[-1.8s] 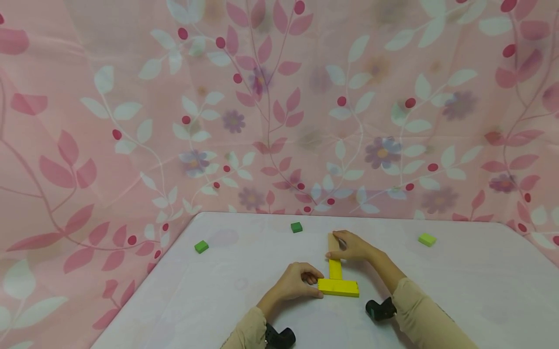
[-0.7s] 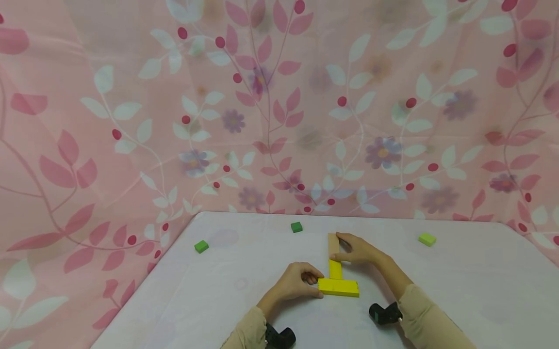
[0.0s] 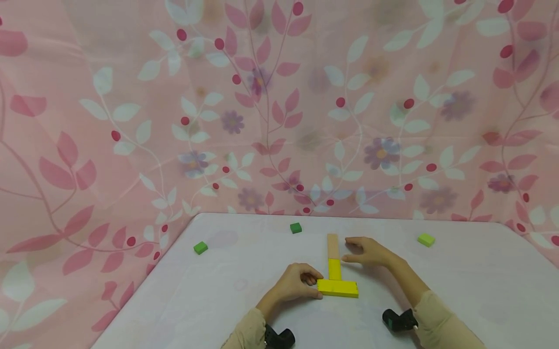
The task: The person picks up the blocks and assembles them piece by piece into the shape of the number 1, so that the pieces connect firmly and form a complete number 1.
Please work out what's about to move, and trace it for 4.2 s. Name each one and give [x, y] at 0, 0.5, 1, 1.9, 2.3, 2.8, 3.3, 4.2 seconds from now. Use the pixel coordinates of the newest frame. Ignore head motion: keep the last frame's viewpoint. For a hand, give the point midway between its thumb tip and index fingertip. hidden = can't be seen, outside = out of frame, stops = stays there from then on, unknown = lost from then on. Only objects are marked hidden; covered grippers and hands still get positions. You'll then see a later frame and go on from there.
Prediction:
lime green small block: [425, 239] [425, 239] [425, 239] [425, 239] [425, 239] [424, 240] [420, 240] [394, 237]
right hand: [342, 252] [367, 249] [390, 245] [422, 241] [429, 242] [427, 243] [423, 241] [395, 239]

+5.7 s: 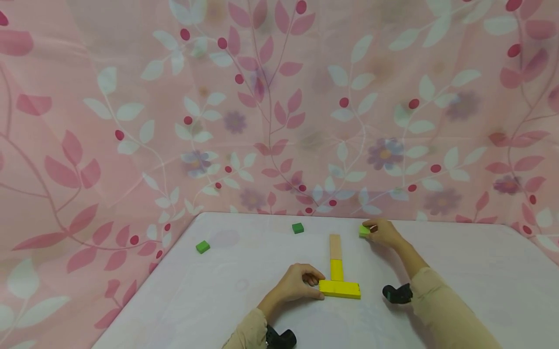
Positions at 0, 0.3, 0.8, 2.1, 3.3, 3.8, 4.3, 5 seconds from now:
lime green small block: [364, 232] [358, 232] [352, 231] [339, 230] stops
left hand: [323, 290] [323, 290] [323, 290] [323, 290] [324, 290] [323, 284] [317, 273] [299, 244]
right hand: [364, 233] [357, 233] [351, 232] [338, 232] stops

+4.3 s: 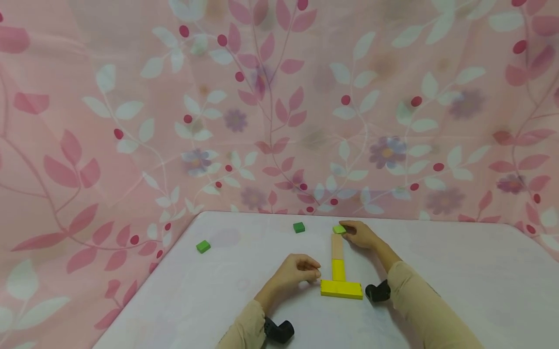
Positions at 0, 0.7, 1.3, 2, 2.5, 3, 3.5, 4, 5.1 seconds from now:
dark green small block: [299, 227] [299, 227] [299, 227] [299, 227] [303, 228] [312, 228] [321, 229] [327, 230] [330, 230]
left hand: [319, 273] [301, 243] [295, 227] [297, 230] [298, 231] [307, 231] [317, 231] [323, 232] [325, 233]

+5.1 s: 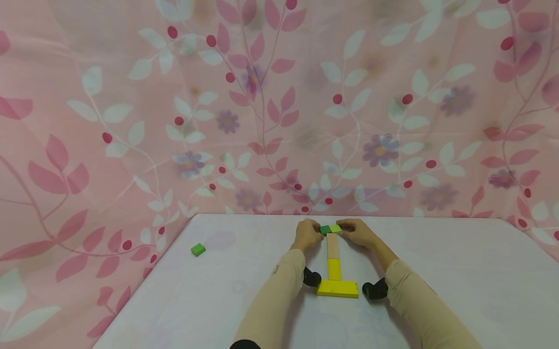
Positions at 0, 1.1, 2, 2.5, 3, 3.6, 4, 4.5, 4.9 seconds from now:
left hand: [320, 232] [314, 238] [287, 242] [257, 239] [225, 241] [197, 244] [197, 249] stops

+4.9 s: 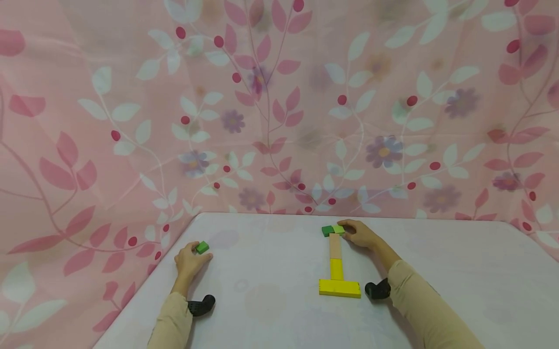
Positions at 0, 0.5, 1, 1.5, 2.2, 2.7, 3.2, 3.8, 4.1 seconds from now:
medium green small block: [202, 247] [202, 247] [202, 246] [203, 247] [226, 241] [253, 238] [274, 235] [293, 235] [297, 235]
left hand: [203, 249] [200, 251] [200, 247] [200, 248] [224, 243] [252, 239] [273, 237] [293, 237] [298, 237]

